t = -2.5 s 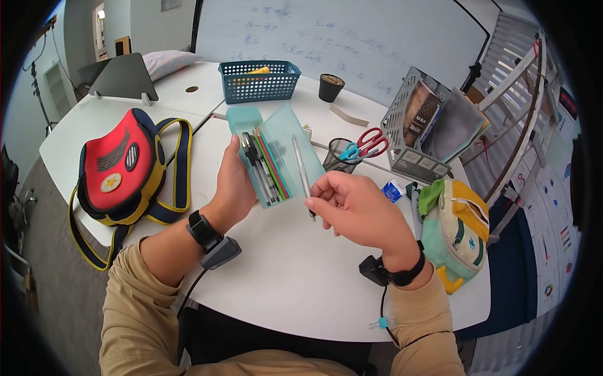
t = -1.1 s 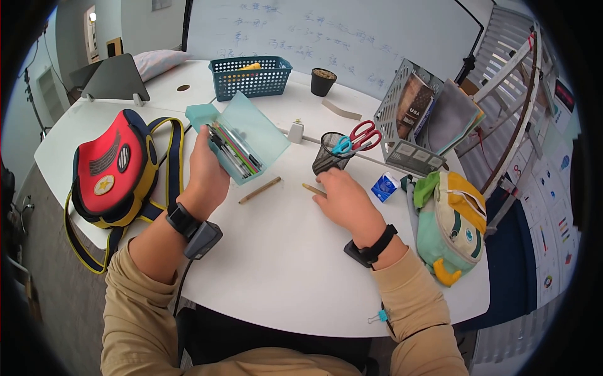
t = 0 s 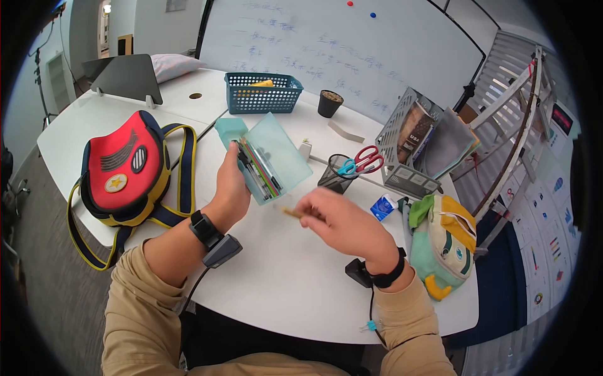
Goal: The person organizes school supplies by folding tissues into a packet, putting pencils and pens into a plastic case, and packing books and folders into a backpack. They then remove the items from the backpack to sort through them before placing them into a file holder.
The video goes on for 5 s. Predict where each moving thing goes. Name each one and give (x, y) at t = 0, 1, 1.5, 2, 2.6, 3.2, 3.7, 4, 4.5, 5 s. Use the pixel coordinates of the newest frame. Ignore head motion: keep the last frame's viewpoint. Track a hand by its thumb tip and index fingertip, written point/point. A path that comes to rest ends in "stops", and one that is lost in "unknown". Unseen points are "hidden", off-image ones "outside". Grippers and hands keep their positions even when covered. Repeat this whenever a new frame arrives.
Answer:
translucent teal pencil case: (261, 162) (289, 193) (294, 191) (291, 190) (289, 192) (293, 192) (283, 185) (268, 179) (272, 181) (216, 188)
left hand: (233, 144)/(253, 143) (267, 172)/(291, 176) (281, 179)/(294, 178) (271, 170)/(299, 175) (293, 186)/(305, 181) (290, 193)/(300, 174) (282, 175)/(288, 163) (245, 147)/(252, 143) (166, 189)/(154, 144) (106, 120)/(108, 112)
right hand: (305, 221)/(304, 213) (317, 185)/(327, 181) (315, 233)/(325, 178) (308, 227)/(313, 183) (309, 217)/(298, 192) (304, 201)/(316, 194) (299, 203)/(289, 198) (300, 203)/(289, 207) (307, 197)/(297, 205) (264, 195)/(252, 211)

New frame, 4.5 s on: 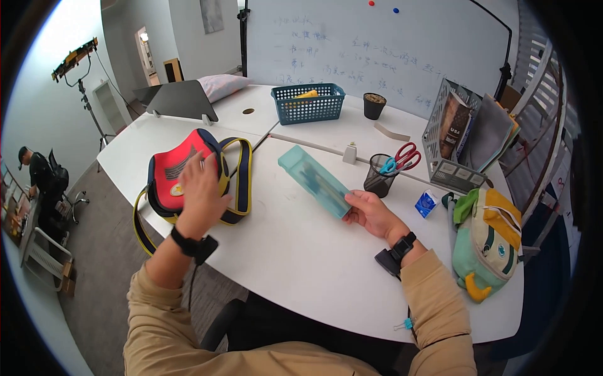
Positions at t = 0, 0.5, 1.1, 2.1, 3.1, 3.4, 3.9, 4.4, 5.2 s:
translucent teal pencil case: (316, 181) (262, 188) (231, 177) hidden hidden hidden hidden hidden hidden
red bag with navy and yellow strap: (186, 176) (186, 182) (201, 202) (211, 188) (211, 193) stops
blue tissue packet: (426, 204) (426, 204) (426, 204) (428, 200) (385, 215) (381, 213) (381, 221) stops
left hand: (223, 191)/(211, 155) (168, 139)/(169, 133) (191, 154)/(195, 146) (243, 235)/(246, 192) (383, 225)/(388, 191) (380, 219)/(387, 193) (379, 210)/(388, 199) (375, 200)/(378, 198) (380, 221)/(387, 216)
right hand: (347, 195)/(340, 203) (302, 192)/(293, 206) (236, 170)/(244, 174) (428, 192)/(450, 180) (389, 216)/(391, 204) (386, 218)/(385, 207) (383, 225)/(382, 213) (386, 224)/(388, 204) (386, 222)/(393, 207)

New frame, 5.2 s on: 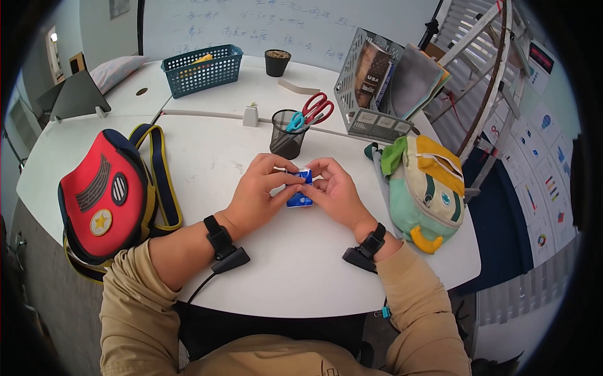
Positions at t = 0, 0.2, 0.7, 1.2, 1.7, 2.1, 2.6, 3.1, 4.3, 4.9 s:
blue tissue packet: (300, 189) (299, 188) (301, 184) (300, 184) (298, 183) (299, 183) (298, 183) (298, 186) (298, 182) (301, 175)
left hand: (295, 187)/(301, 180) (296, 193)/(304, 182) (296, 187)/(292, 169) (294, 187)/(293, 175) (292, 190)/(291, 176) (295, 189)/(293, 174) (296, 190)/(291, 163) (296, 193)/(292, 169) stops
right hand: (302, 188)/(307, 168) (307, 182)/(309, 169) (310, 180)/(315, 169) (306, 184)/(307, 175) (304, 189)/(305, 177) (306, 186)/(307, 176) (308, 180)/(306, 171) (303, 192)/(304, 182) (303, 190)/(304, 181) (306, 184)/(307, 177)

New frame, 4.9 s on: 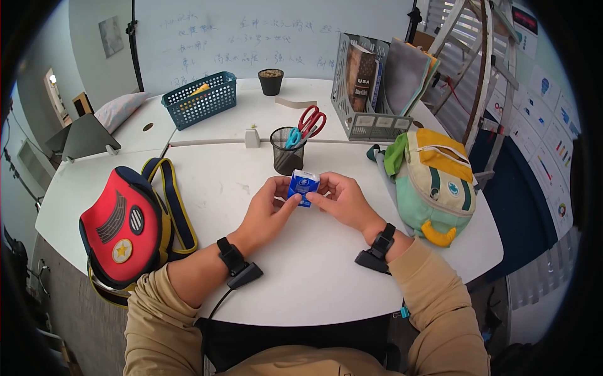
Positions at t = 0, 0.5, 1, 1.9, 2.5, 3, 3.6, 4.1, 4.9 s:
blue tissue packet: (302, 188) (289, 184) (278, 182) (273, 180) (274, 181) (275, 180) (275, 180) (286, 186) (307, 194)
black mesh pen holder: (288, 151) (288, 151) (288, 151) (287, 124) (289, 122) stops
bunch of red and blue scissors: (302, 132) (302, 132) (302, 132) (304, 108) (300, 105) (299, 104) (298, 82) (260, 124) (252, 166)
left hand: (299, 198)/(293, 184) (288, 194)/(276, 180) (279, 195)/(261, 176) (271, 191)/(258, 174) (272, 191)/(259, 175) (273, 192)/(259, 175) (273, 192)/(261, 176) (292, 198)/(275, 182) (304, 216)/(303, 193)
right hand: (309, 196)/(309, 189) (311, 193)/(310, 182) (309, 187)/(314, 173) (281, 132)/(289, 122) (292, 107)/(301, 106) (291, 104)/(309, 108) (298, 76)/(306, 84) (272, 108)/(277, 122) (267, 144)/(280, 152)

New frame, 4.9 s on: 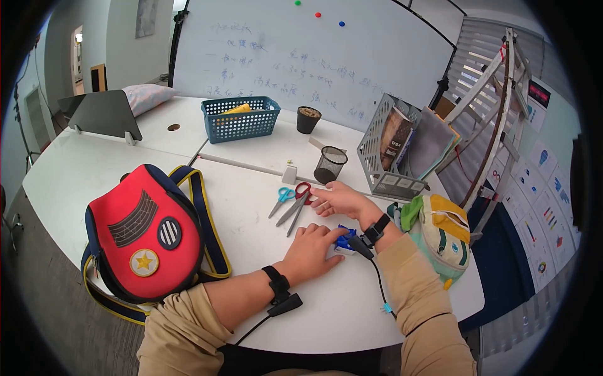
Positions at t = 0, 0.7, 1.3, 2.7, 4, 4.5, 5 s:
blue tissue packet: (345, 240) (342, 236) (343, 236) (326, 233) (335, 232) (337, 228) (341, 228)
left hand: (339, 257)/(341, 238) (333, 247)/(333, 234) (333, 246)/(334, 235) (332, 240)/(326, 219) (327, 218)/(332, 242) (328, 218)/(328, 243) (335, 217)/(349, 220)
right hand: (312, 186)/(317, 194) (344, 242)/(349, 229) (351, 229)/(352, 227) (337, 236)/(337, 226) (344, 229)/(350, 224) (345, 224)/(348, 219) (350, 222)/(350, 216)

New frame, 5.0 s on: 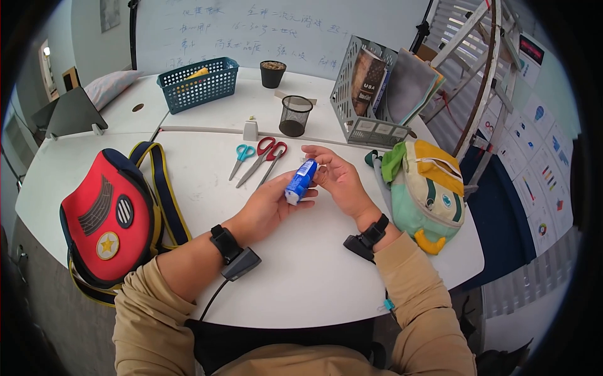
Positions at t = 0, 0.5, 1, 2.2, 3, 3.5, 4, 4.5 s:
blue tissue packet: (301, 181) (292, 188) (292, 187) (291, 191) (291, 192) (292, 190) (288, 187) (281, 183)
left hand: (291, 170)/(311, 172) (289, 179)/(299, 178) (285, 171)/(301, 184) (286, 173)/(301, 180) (286, 174)/(299, 173) (287, 172)/(299, 174) (282, 171)/(293, 174) (272, 166)/(291, 169)
right hand: (311, 174)/(310, 166) (305, 185)/(305, 176) (306, 184)/(308, 180) (306, 187)/(305, 180) (307, 187)/(307, 184) (311, 183)/(311, 178) (319, 168)/(325, 164) (309, 170)/(309, 158)

